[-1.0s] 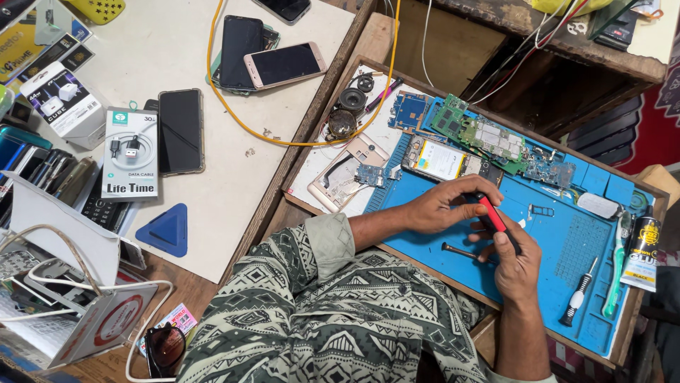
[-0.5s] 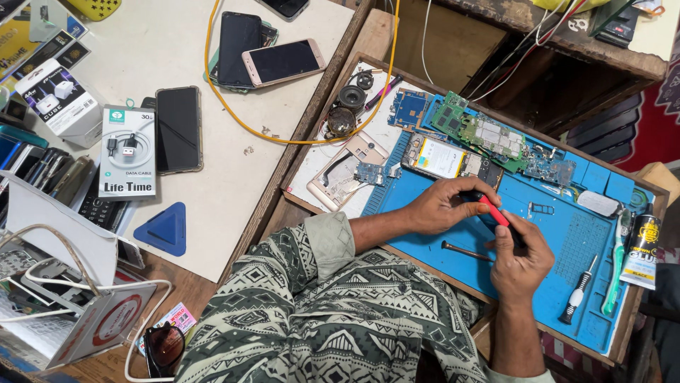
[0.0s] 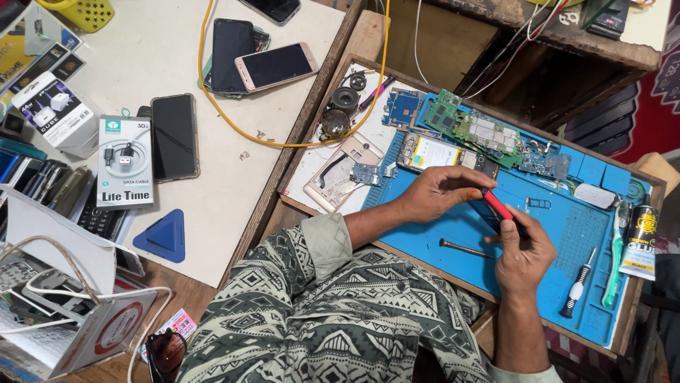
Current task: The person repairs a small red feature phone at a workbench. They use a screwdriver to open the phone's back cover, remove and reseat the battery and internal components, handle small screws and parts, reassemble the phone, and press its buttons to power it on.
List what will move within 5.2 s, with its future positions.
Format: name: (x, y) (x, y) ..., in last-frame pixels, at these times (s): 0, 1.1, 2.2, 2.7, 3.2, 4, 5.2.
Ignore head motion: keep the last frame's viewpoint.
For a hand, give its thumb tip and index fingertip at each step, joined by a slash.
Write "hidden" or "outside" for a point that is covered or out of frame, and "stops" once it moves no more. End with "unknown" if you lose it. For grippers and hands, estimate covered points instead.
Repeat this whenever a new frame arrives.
red and black feature phone: (499, 213) (478, 208) (498, 204) (493, 205) stops
left hand: (476, 195)/(488, 185) (460, 183)/(465, 179) (472, 252)/(486, 161) (467, 237)/(486, 161) (470, 238)/(487, 159) (470, 240)/(496, 161) (468, 242)/(487, 162)
right hand: (506, 220)/(507, 208) (494, 226)/(487, 204) (505, 220)/(500, 204) (498, 221)/(493, 206) (493, 222)/(491, 208) (491, 223)/(492, 214) (487, 225)/(487, 215)

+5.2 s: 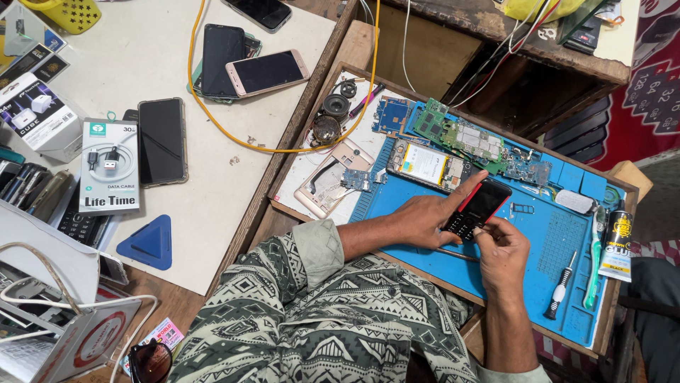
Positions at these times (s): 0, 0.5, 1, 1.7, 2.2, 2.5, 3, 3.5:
left hand: (459, 246)/(477, 167) (458, 244)/(477, 165) (459, 243)/(478, 165) (456, 241)/(476, 163) (457, 240)/(475, 164) (461, 239)/(471, 161) (468, 209)/(472, 170) (468, 199)/(478, 186)
right hand: (476, 229)/(477, 219) (478, 228)/(478, 219) (478, 229)/(478, 220) (476, 226)/(477, 217) (475, 226)/(477, 217) (468, 224)/(473, 211) (474, 221)/(477, 212) (479, 220)/(489, 210)

